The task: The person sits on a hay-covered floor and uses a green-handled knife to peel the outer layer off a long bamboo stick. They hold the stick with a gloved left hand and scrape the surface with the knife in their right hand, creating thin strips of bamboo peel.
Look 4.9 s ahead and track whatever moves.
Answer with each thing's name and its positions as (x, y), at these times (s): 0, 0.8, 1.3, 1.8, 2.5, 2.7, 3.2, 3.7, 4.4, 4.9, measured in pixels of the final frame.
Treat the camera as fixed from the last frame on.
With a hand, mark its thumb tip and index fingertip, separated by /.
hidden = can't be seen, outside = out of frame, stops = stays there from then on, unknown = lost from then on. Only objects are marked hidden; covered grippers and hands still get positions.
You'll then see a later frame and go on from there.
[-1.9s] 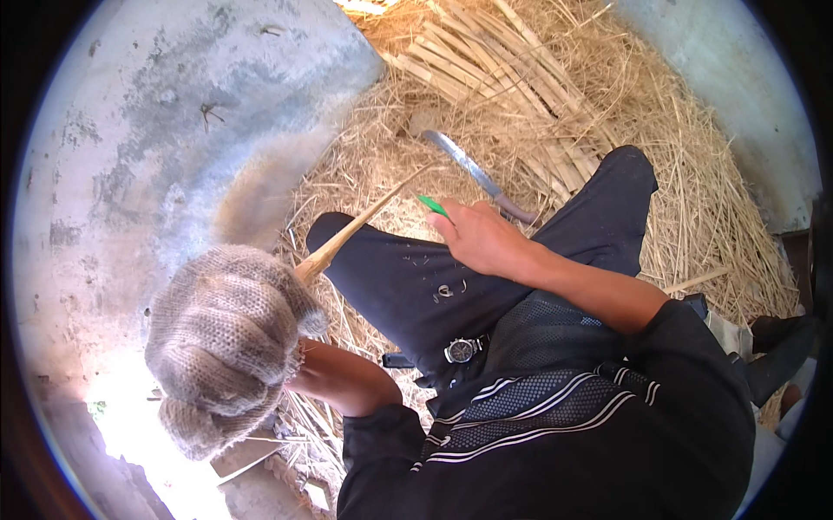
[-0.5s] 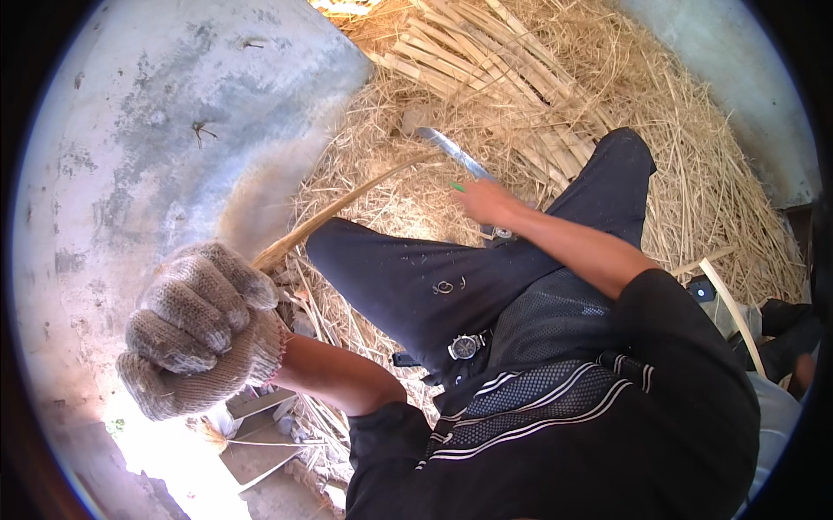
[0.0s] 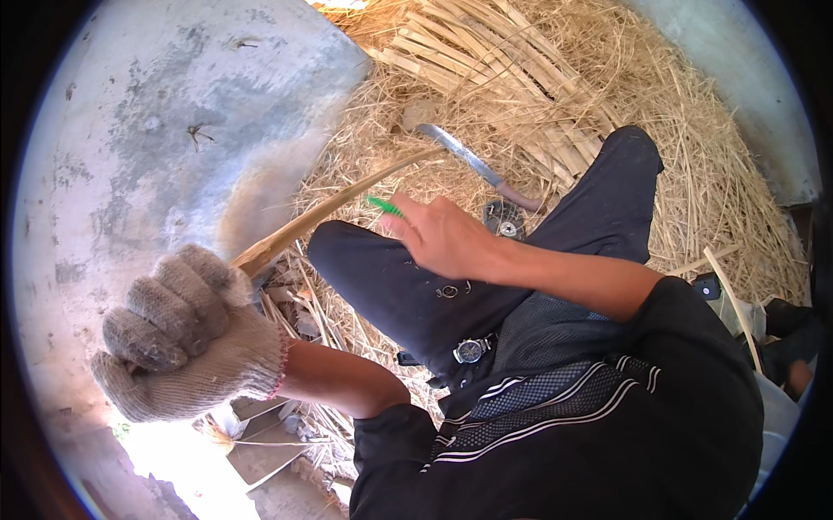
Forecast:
long bamboo stick: (323, 211) (323, 211) (312, 241) (318, 237) (315, 219) (318, 209) (308, 215) (307, 202) (308, 203) (289, 209)
green-handled utility knife: (385, 205) (366, 199) (366, 213) (421, 199) (460, 182) (443, 171) (413, 179) (424, 170) (446, 175) (465, 212)
left hand: (105, 342)/(175, 372) (113, 339)/(170, 364) (119, 338)/(183, 368) (117, 347)/(183, 373) (108, 337)/(174, 364) (107, 333)/(171, 356) (106, 327)/(167, 356) (103, 304)/(152, 338) (102, 306)/(153, 333) (92, 326)/(140, 319)
right hand: (396, 217)/(406, 209) (371, 210)/(383, 199) (374, 226)/(389, 208) (418, 208)/(431, 200) (460, 187)/(470, 187) (437, 180)/(449, 188) (422, 186)/(430, 188) (421, 179)/(432, 180) (448, 180)/(458, 187) (520, 204)/(522, 197)

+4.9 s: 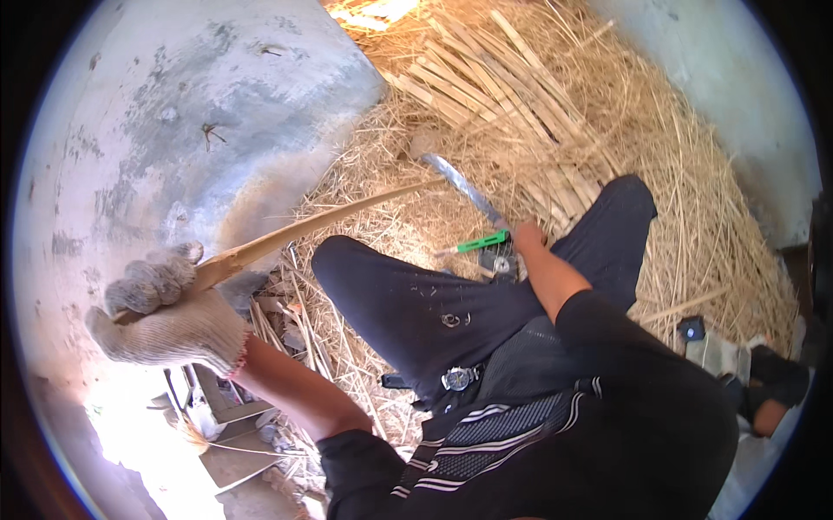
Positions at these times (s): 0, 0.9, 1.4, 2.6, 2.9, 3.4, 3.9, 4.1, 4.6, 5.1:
long bamboo stick: (306, 226) (271, 106) (293, 97) (300, 100) (309, 90) (321, 90) (315, 96) (306, 103) (302, 101) (308, 98)
machete with curved steel blade: (483, 204) (482, 150) (455, 162) (453, 167) (462, 149) (452, 153) (465, 156) (450, 148) (450, 155) (458, 152)
left hand: (92, 310)/(145, 313) (106, 106)/(131, 111) (122, 69)/(149, 85) (126, 74)/(140, 102) (127, 64)/(149, 87) (124, 60)/(154, 80) (123, 67)/(144, 94) (115, 86)/(136, 108) (115, 87)/(136, 105) (118, 82)/(139, 97)
right hand: (518, 238)/(521, 232) (519, 191)/(531, 202) (476, 192)/(492, 204) (467, 190)/(484, 201) (476, 167)/(487, 196) (457, 174)/(476, 194) (473, 167)/(473, 192) (458, 163)/(469, 189) (460, 177)/(471, 190) (470, 171)/(482, 193)

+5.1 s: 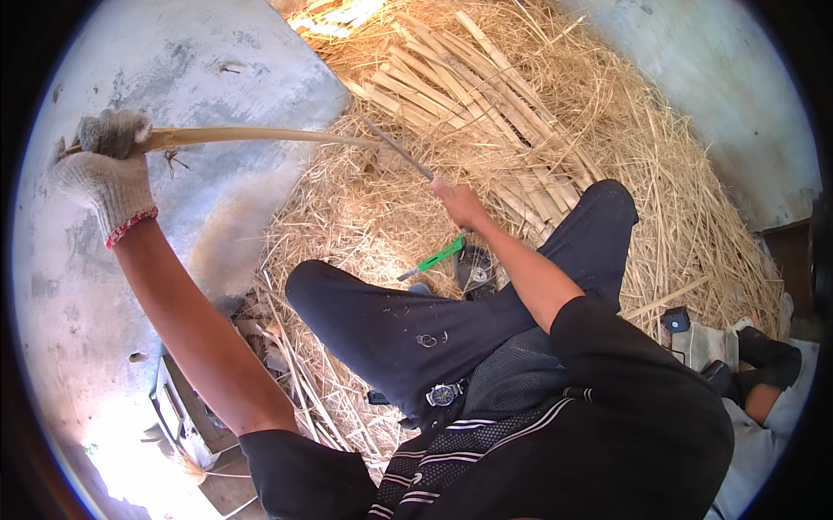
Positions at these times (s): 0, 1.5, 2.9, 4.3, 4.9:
long bamboo stick: (260, 134) (253, 158) (236, 180) (243, 185) (246, 184)
machete with curved steel blade: (422, 170) (445, 194) (436, 209) (437, 187) (431, 201)
left hand: (70, 135)/(91, 152) (61, 185)/(78, 203) (67, 212)/(82, 220) (59, 248)/(83, 221) (56, 241)/(77, 220)
right hand: (435, 186)/(449, 207) (453, 203)/(471, 221) (453, 228)/(467, 232) (452, 207)/(460, 228) (437, 220)/(453, 235)

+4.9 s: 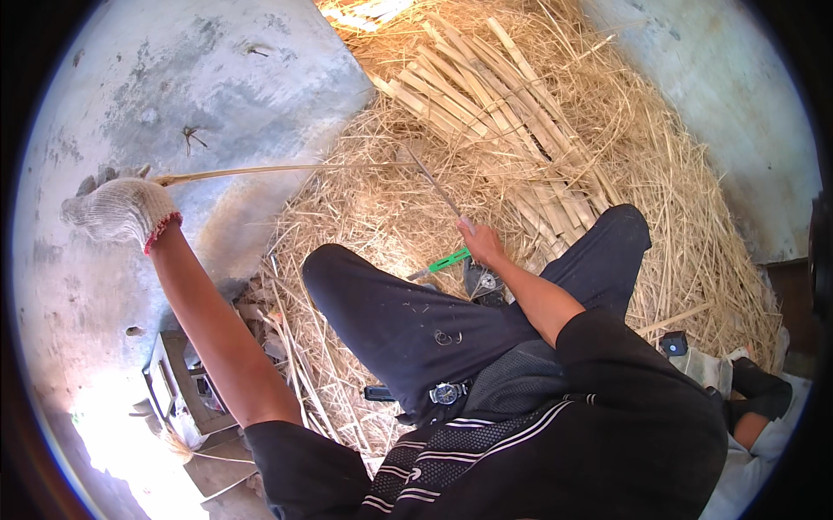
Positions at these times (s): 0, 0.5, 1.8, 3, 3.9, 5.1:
long bamboo stick: (271, 169) (286, 151) (274, 167) (293, 116) (273, 156) (290, 119)
machete with curved steel blade: (449, 203) (459, 202) (427, 201) (418, 168) (414, 184) (421, 178)
left hand: (67, 209)/(90, 190) (83, 157)/(89, 166) (89, 160)/(103, 195) (101, 85)/(109, 117) (96, 164)/(104, 182) (107, 86)/(113, 123)
right hand: (453, 223)/(467, 239) (462, 217)/(473, 230) (438, 214)/(445, 223) (440, 203)/(460, 233) (420, 218)/(429, 221) (439, 204)/(447, 208)

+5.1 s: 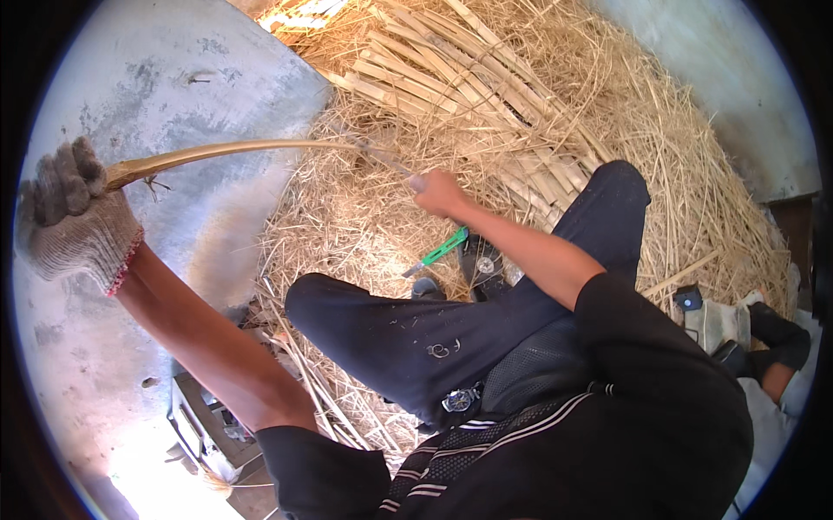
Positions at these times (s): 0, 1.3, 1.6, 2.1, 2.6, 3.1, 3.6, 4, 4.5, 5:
long bamboo stick: (228, 148) (228, 154) (239, 145) (231, 152) (235, 152) (231, 137) (237, 146) (241, 161) stops
machete with curved steel blade: (398, 169) (394, 177) (391, 168) (419, 182) (408, 174) (395, 169) (385, 164) (381, 173) (395, 170) (423, 178)
right hand: (422, 193)/(431, 195) (407, 200)/(412, 205) (416, 201)/(420, 206) (433, 210)/(445, 212) (424, 205)/(434, 210) (428, 203)/(438, 203) (412, 211)/(417, 214) (399, 207)/(407, 218) (420, 218)/(426, 218) (436, 208)/(434, 208)

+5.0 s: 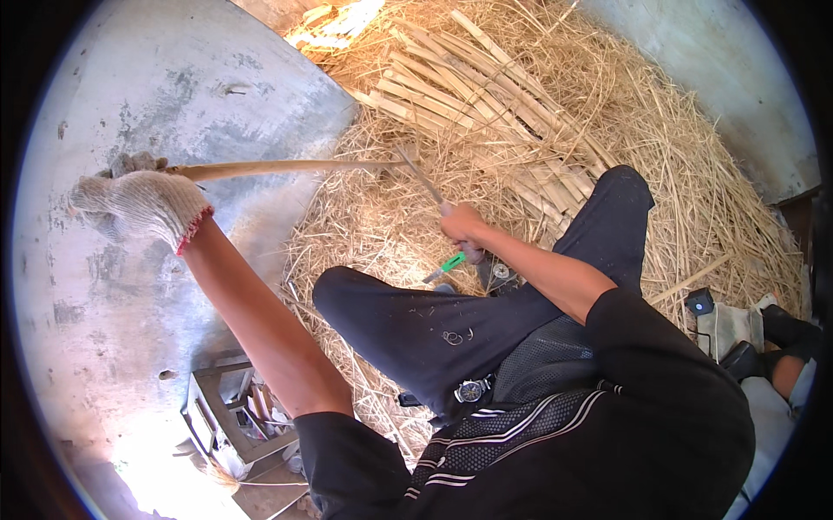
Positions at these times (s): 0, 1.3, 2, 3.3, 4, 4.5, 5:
long bamboo stick: (273, 166) (269, 177) (261, 184) (266, 187) (253, 205) (253, 201) (274, 156)
machete with curved steel blade: (432, 191) (412, 206) (396, 207) (383, 205) (461, 205) (482, 198) (471, 206)
left hand: (85, 189)/(107, 184) (70, 220)/(121, 196) (72, 245)/(121, 214) (88, 207)/(111, 202) (102, 217)/(121, 232) (101, 216)/(121, 224) (93, 158)/(124, 193)
right hand: (445, 219)/(443, 219) (429, 246)/(427, 243) (412, 246)/(412, 246) (424, 243)/(416, 238) (483, 228)/(492, 222) (508, 211)/(516, 203) (455, 260)/(454, 256)

